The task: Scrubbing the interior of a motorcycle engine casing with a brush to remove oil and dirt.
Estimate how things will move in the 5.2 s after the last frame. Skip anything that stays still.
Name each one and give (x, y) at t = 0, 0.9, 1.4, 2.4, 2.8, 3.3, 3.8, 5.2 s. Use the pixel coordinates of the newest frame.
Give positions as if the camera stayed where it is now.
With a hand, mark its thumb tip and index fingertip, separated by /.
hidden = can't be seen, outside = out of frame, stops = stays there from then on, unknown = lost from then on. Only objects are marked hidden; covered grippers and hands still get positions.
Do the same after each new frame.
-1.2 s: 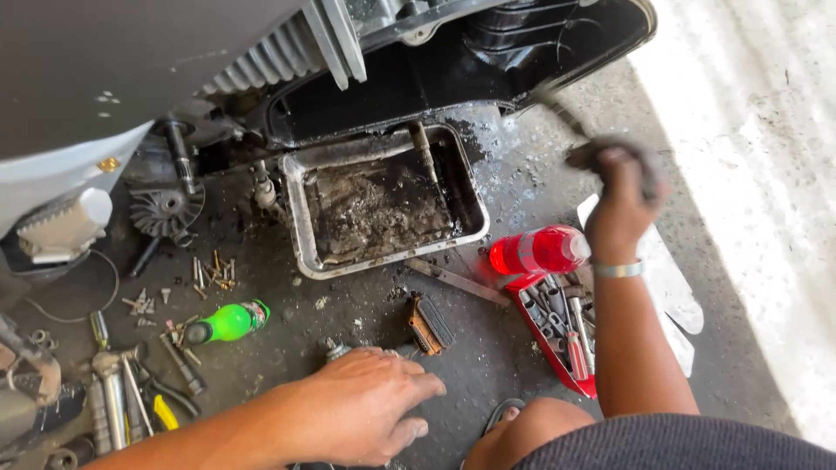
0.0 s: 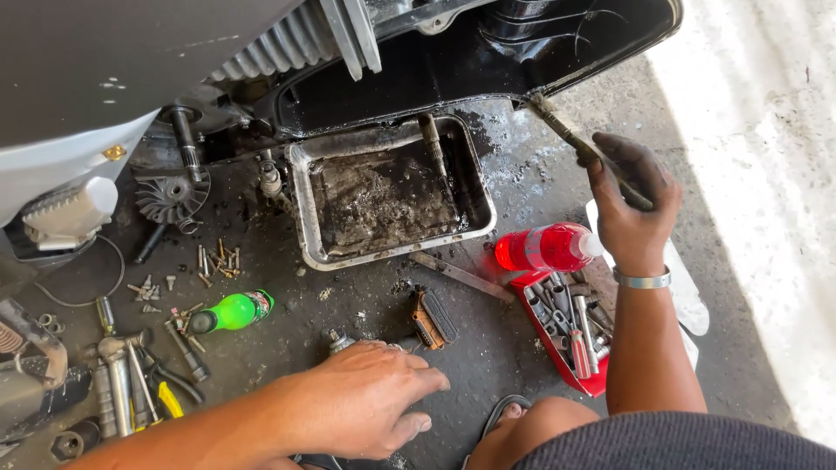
dirty paintbrush: (590, 153) (680, 105) (679, 101) (466, 178) (465, 179) (533, 154) (484, 171) (396, 172)
left hand: (426, 425)/(440, 391) (428, 432)/(440, 399) (427, 433)/(438, 398) (403, 417)/(411, 388) (384, 397)/(398, 364) (398, 415)/(414, 383) (407, 421)/(424, 385) (390, 430)/(408, 392)
right hand: (598, 159)/(600, 141) (666, 123)/(663, 108) (663, 121)/(652, 110) (460, 175)/(459, 165) (467, 195)/(464, 177) (537, 169)/(535, 165) (514, 183)/(510, 187) (409, 193)/(420, 198)

